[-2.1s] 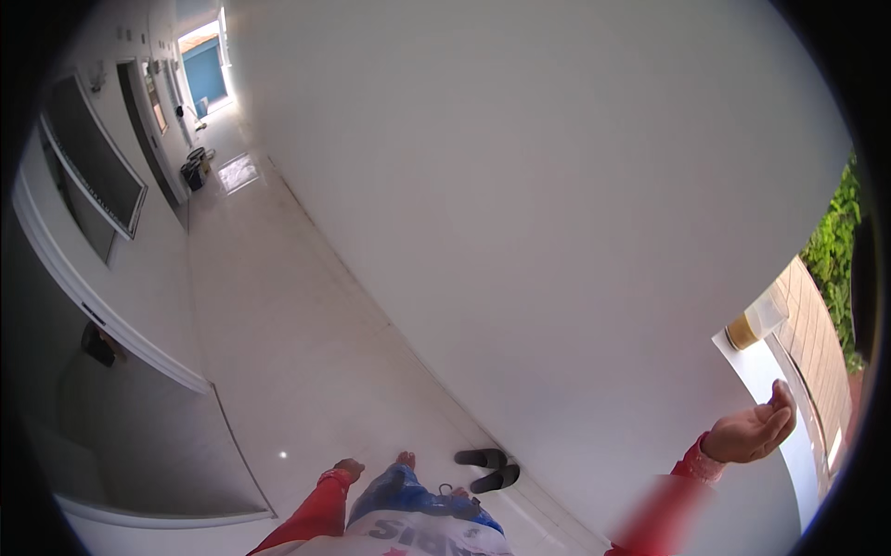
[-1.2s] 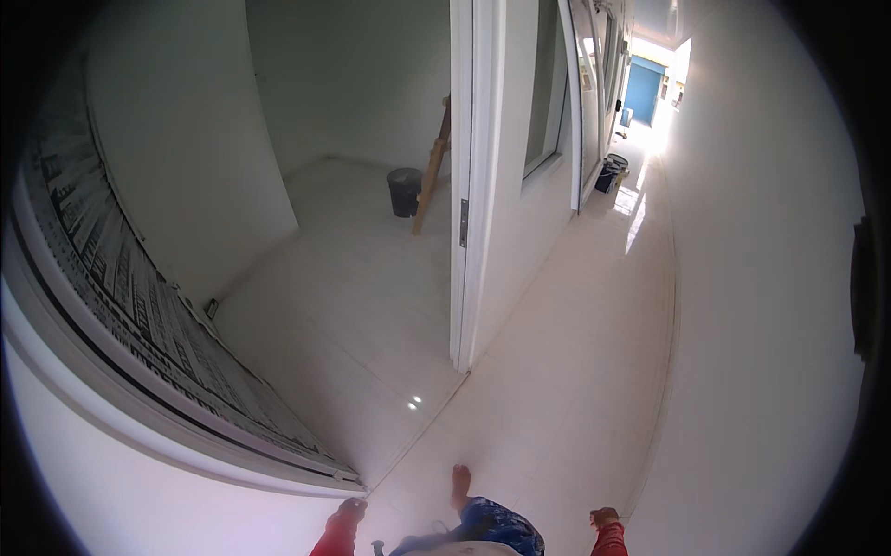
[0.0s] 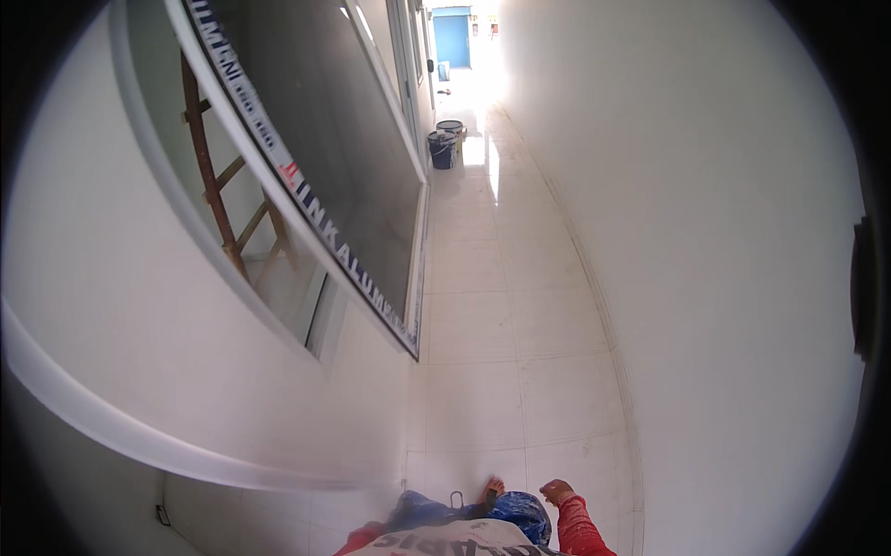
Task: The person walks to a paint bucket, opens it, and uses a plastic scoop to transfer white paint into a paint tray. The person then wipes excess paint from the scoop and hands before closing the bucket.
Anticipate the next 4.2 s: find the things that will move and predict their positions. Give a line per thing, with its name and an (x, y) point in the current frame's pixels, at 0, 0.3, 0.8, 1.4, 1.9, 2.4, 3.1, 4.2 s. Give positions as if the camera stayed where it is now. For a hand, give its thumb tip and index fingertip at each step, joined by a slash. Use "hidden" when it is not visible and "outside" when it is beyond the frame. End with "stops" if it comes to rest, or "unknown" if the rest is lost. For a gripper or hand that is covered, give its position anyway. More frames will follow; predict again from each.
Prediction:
left hand: (381, 525)/(380, 523) (434, 443)/(435, 447) (487, 306)/(483, 313) (486, 247)/(486, 257) (478, 180)/(477, 183) (477, 165)/(477, 170) (447, 126)/(446, 129) (463, 143)/(461, 148)
right hand: (536, 490)/(540, 494) (544, 358)/(542, 357) (616, 373)/(618, 380) (564, 179)/(565, 181) (568, 202)/(570, 207) (525, 146)/(527, 149) (497, 134)/(506, 138) (481, 135)/(480, 138)

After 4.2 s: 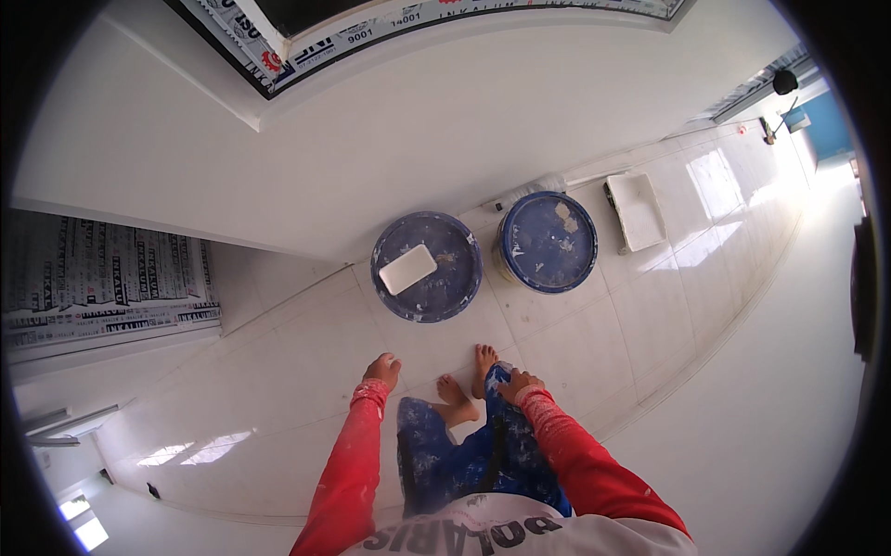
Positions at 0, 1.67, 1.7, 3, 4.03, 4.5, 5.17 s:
small white rectangular plastic container: (408, 268) (346, 319) (348, 320) hidden (364, 324) stops
paint-splattered blue bucket lid: (426, 267) (426, 267) (426, 267) (427, 270) (418, 264) (413, 254) (405, 216)
left hand: (401, 359)/(391, 352) (356, 324)/(333, 329) (357, 326)/(335, 332) (379, 281)/(376, 283) (356, 266)/(363, 272) (360, 268)/(357, 266) (345, 236)/(340, 224)
right hand: (498, 386)/(515, 373) (457, 266)/(459, 260) (457, 267)/(460, 262) (472, 270)/(486, 257) (477, 228)/(480, 224) (475, 215)/(471, 216) (475, 184)/(468, 179)

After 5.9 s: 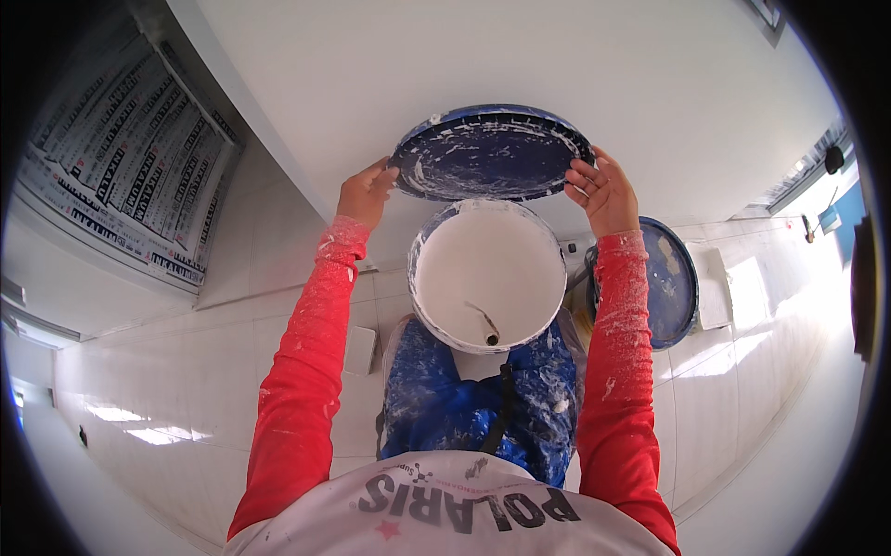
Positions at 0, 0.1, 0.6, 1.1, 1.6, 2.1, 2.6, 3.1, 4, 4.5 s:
paint-splattered blue bucket lid: (491, 153) (491, 155) (504, 187) stops
blue bucket of white paint: (487, 275) (487, 275) (487, 275) (493, 275) (492, 287) (485, 293) stops
left hand: (395, 168)/(394, 160) (397, 171)/(394, 164) (393, 229)/(383, 218) (446, 321)/(431, 321) (434, 319)/(423, 317) (354, 347)/(356, 349) (351, 395)/(330, 418) unknown
right hand: (604, 166)/(592, 154) (601, 181)/(595, 171) (570, 238)/(583, 222) (550, 318)/(564, 308) (536, 342)/(557, 335) (519, 323)/(521, 312) (509, 343)/(518, 337) (514, 350)/(530, 347) (506, 352)/(529, 348) (509, 340)/(527, 337)

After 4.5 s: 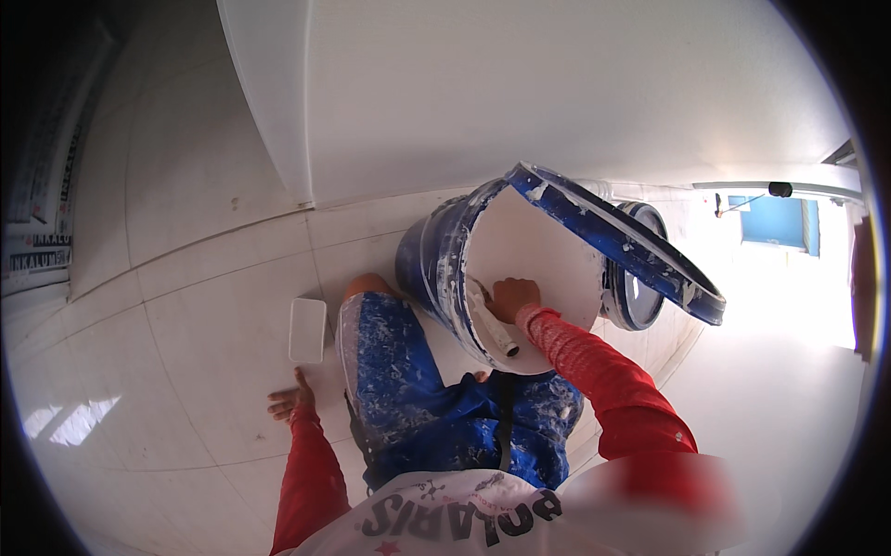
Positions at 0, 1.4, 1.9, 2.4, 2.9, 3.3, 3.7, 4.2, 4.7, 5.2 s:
paint-splattered blue bucket lid: (620, 236) (620, 236) (620, 236) (678, 202) (699, 307) (648, 293) stops
left hand: (297, 368)/(269, 397) (290, 369)/(264, 398) (490, 313)/(511, 270) (637, 189)/(618, 135) (672, 312)/(688, 316) (619, 326)/(626, 316) (574, 377)/(587, 354) (274, 374)/(269, 377) (266, 339)/(252, 336) (458, 283)/(456, 264)
right hand: (484, 303)/(500, 297) (529, 302)/(540, 294) (518, 274)/(529, 264) (500, 280)/(507, 265) (483, 282)/(488, 266) (502, 281)/(511, 274) (518, 280)/(524, 276) (522, 263)/(524, 243) (523, 262)/(520, 234) (524, 261)/(525, 230)

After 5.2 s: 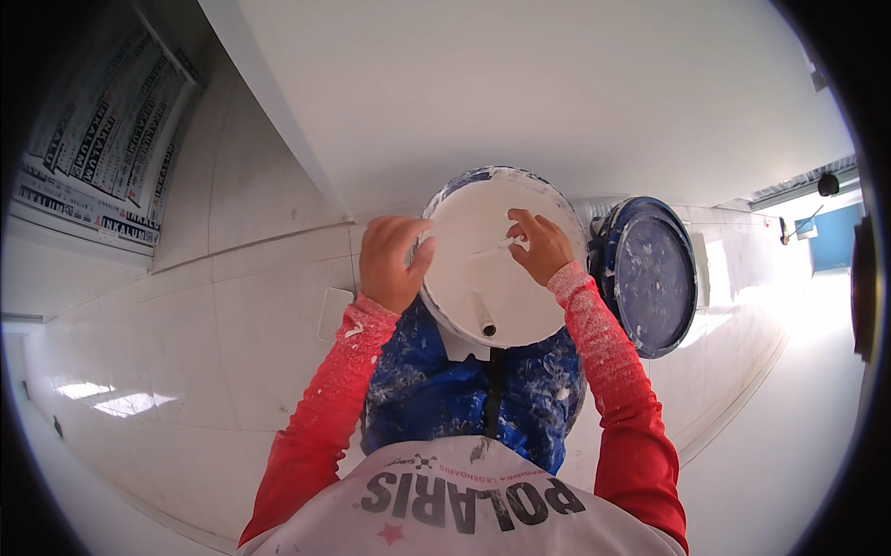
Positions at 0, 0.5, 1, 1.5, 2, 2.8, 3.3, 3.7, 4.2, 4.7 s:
paintbrush coated in white paint: (500, 246) (503, 237) (502, 235) (471, 235) (448, 229) (452, 231) (446, 220) (456, 227) (462, 244) (461, 243)
left hand: (431, 241)/(426, 225) (497, 244)/(497, 232) (496, 244)/(488, 236) (468, 218)/(454, 218) (426, 215)/(418, 221) (414, 208)/(407, 210) (415, 204)/(408, 203) (447, 227)/(444, 216) (454, 242)/(451, 234) (446, 244)/(441, 235)
right hand: (515, 246)/(511, 217) (511, 241)/(514, 212) (511, 243)/(518, 217) (473, 284)/(501, 232) (438, 288)/(462, 225) (431, 276)/(449, 215) (470, 284)/(481, 249) (531, 309)/(527, 273) (517, 364)/(527, 309) (522, 326)/(529, 275)

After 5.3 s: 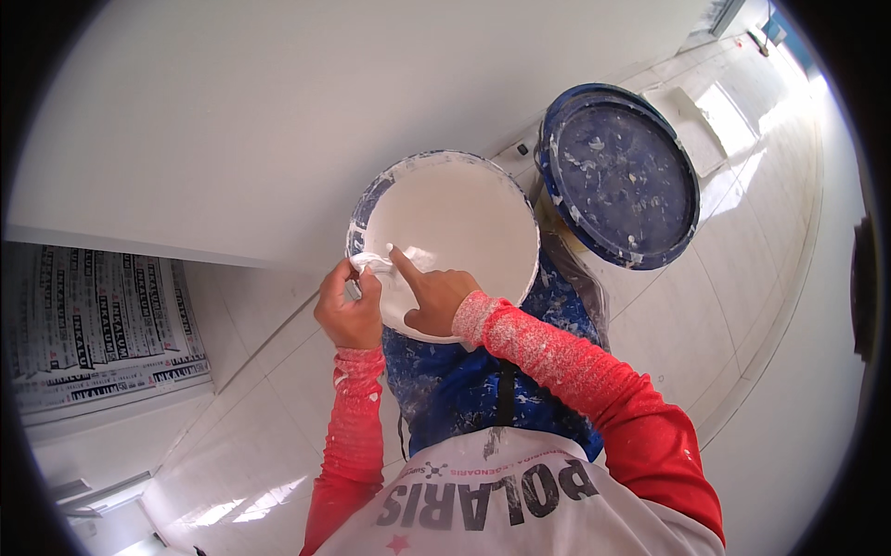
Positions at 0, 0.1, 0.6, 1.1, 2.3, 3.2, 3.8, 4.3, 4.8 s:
paintbrush coated in white paint: (391, 263) (383, 266) (385, 255) (390, 255) (386, 251) (368, 229) (382, 242) (390, 249) (371, 242)
left hand: (366, 269)/(354, 261) (369, 267)/(356, 257) (369, 261)/(358, 256) (368, 260)/(360, 260) (369, 246)/(362, 252) (367, 227)/(363, 239) (349, 224)/(345, 239) (364, 235)/(357, 250) (353, 230)/(349, 241)
right hand: (419, 314)/(398, 250) (430, 312)/(407, 256) (478, 316)/(497, 272) (455, 311)/(451, 252) (440, 313)/(438, 256) (379, 278)/(391, 223) (430, 296)/(452, 254) (511, 349)/(520, 298) (382, 295)/(395, 243)

